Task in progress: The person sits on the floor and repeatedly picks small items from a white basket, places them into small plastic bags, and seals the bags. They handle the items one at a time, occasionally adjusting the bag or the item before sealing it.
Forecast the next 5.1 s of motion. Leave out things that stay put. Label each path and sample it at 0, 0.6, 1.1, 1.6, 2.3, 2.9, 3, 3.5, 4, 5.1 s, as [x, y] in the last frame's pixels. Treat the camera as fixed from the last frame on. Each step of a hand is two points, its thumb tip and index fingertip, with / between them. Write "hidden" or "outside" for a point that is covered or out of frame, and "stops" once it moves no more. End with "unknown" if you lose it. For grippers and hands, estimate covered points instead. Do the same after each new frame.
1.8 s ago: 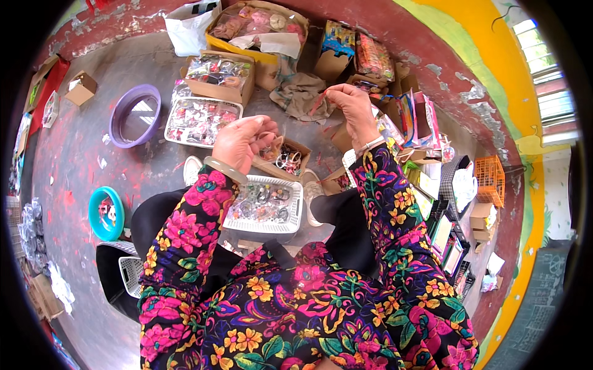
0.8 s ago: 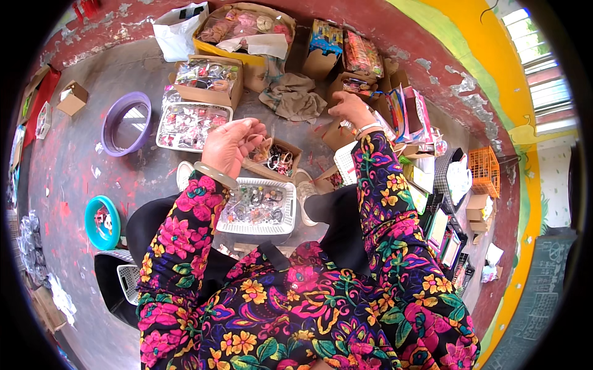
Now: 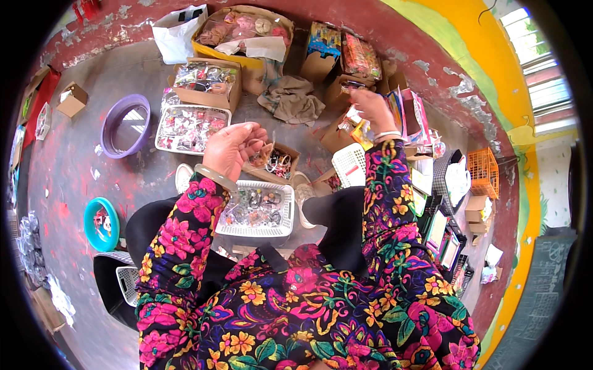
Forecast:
beige hair tie with brown ornament: [258, 153] [263, 152] [270, 155] [277, 160] [278, 164] [268, 143] [261, 141] [271, 122] [275, 126] [274, 134]
small clear plastic bag: [262, 150] [267, 152] [273, 155] [280, 161] [281, 165] [267, 122] [258, 117] [277, 140] [278, 143] [271, 131]
thin red peel-off strip: [346, 90] [351, 89] [415, 200] hidden hidden hidden hidden hidden hidden hidden
left hand: [247, 125]/[256, 125] [250, 124]/[259, 125] [258, 126]/[266, 126] [265, 128]/[273, 129] [264, 134]/[272, 134] [243, 121]/[255, 117] [234, 116]/[245, 112] [276, 134]/[279, 135] [278, 141]/[277, 143] [281, 149]/[281, 147]
right hand: [355, 93]/[351, 94] [360, 89]/[351, 80] [415, 203]/[413, 189] [391, 223]/[386, 220] [391, 217]/[383, 219] [279, 126]/[273, 121] [267, 131]/[260, 137] [285, 114]/[275, 124] [289, 115]/[282, 122] [281, 126]/[279, 128]

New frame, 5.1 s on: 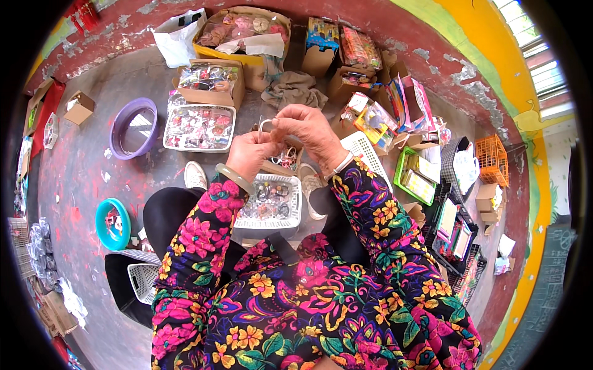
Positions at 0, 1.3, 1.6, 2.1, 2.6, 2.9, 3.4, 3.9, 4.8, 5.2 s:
beige hair tie with brown ornament: [272, 130] [266, 129] [268, 133] [270, 129] [264, 126] [269, 126] [266, 126] [268, 126] [274, 139] [275, 144]
small clear plastic bag: [270, 128] [259, 114] [271, 112] [279, 114] [264, 111] [264, 110] [260, 111] [260, 111] [275, 135] [275, 142]
left hand: [281, 145]/[281, 143] [270, 130]/[272, 131] [271, 132]/[274, 132] [271, 131]/[269, 133] [264, 126]/[257, 130] [265, 129]/[255, 131] [261, 128]/[262, 125] stops

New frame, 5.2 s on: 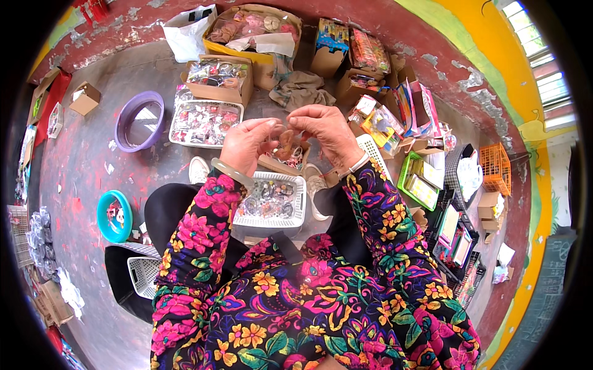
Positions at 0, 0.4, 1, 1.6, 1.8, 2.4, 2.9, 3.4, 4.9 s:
left hand: [268, 123]/[276, 121] [266, 123]/[275, 119] [261, 123]/[274, 120] [267, 124]/[271, 123] [262, 123]/[266, 121] [267, 120]/[272, 120] [262, 118]/[271, 115] [281, 143]/[282, 140] [267, 122]/[274, 125]
right hand: [295, 120]/[292, 120] [295, 123]/[288, 117] [297, 124]/[289, 121] [296, 125]/[287, 125] [296, 118]/[286, 115] [292, 119]/[288, 122] [295, 117]/[291, 118] [287, 136]/[285, 135] [300, 118]/[296, 121]

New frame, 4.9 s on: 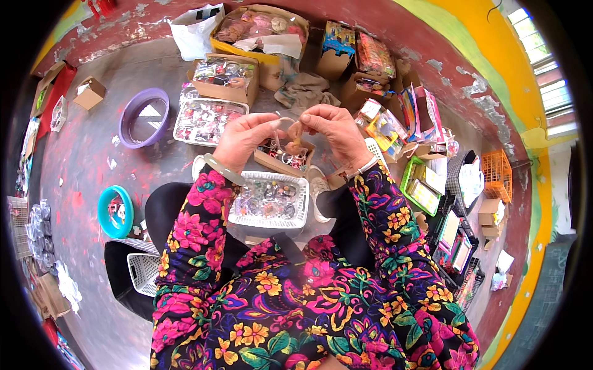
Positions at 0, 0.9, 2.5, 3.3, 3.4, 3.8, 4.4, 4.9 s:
beige hair tie with brown ornament: [291, 136] [293, 168] hidden hidden hidden hidden hidden hidden
small clear plastic bag: [289, 134] [292, 169] hidden hidden hidden hidden hidden hidden
stack of red-topped plastic bags: hidden [371, 168] [371, 168] [368, 172] [368, 172] [375, 164] [399, 124] [307, 116]
left hand: [273, 122]/[280, 125] [226, 108]/[237, 107] [251, 116]/[261, 117] [257, 126]/[265, 128] [257, 126]/[265, 128] [265, 126]/[272, 128] [267, 126]/[275, 128] [305, 147]/[307, 132]
right hand: [306, 119]/[302, 121] [291, 157]/[290, 155] [374, 131]/[374, 130] [370, 180]/[378, 179] [369, 180]/[378, 179] [377, 168]/[381, 165] [401, 132]/[400, 126] [324, 126]/[320, 118]

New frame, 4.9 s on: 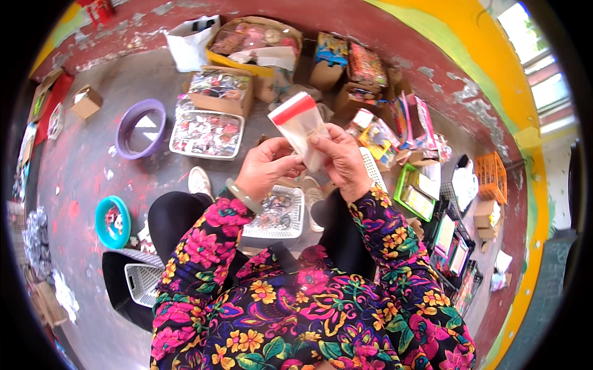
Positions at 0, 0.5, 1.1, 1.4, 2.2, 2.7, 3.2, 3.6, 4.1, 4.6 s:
stack of red-topped plastic bags: [300, 129] [334, 118] [314, 128] [345, 119] [367, 207] [399, 221] [412, 227] [370, 203] [379, 194] [309, 109]
empty white perforated basket: [371, 169] [371, 169] [371, 169] [371, 169] [356, 181] [396, 191] [412, 197] [354, 175] [355, 174] [369, 164]
small black hair clip: hidden hidden [185, 132] [202, 128] [302, 165] [313, 163] hidden hidden hidden hidden
left hand: [299, 158]/[301, 144] [246, 138]/[252, 125] [185, 145]/[164, 124] [200, 138]/[182, 117] [293, 164]/[295, 160] [308, 164]/[311, 158] [325, 173]/[323, 167] [282, 173]/[284, 174] [286, 185]/[288, 184] [270, 110]/[287, 105]
right hand: [316, 137]/[313, 130] [344, 129]/[339, 118] [331, 132]/[328, 123] [356, 126]/[352, 117] [369, 212]/[368, 210] [400, 228]/[400, 226] [411, 235]/[412, 233] [373, 209]/[373, 210] [382, 198]/[381, 199] [316, 120]/[307, 116]

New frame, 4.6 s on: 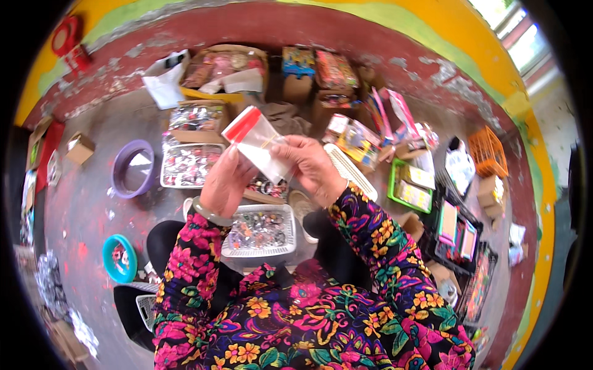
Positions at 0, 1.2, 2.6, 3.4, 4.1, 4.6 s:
stack of red-topped plastic bags: [258, 143] [248, 166] [246, 168] [243, 167] [244, 165] [248, 168]
left hand: [229, 147]/[248, 137] [259, 175]/[261, 161] [261, 179]/[265, 173] [219, 153]/[230, 143] [216, 151]/[230, 143] [221, 157]/[231, 150]
right hand: [276, 146]/[269, 143] [252, 163]/[255, 164] [258, 174]/[257, 170] [256, 167]/[256, 174] [259, 165]/[261, 167] [258, 165]/[266, 162]

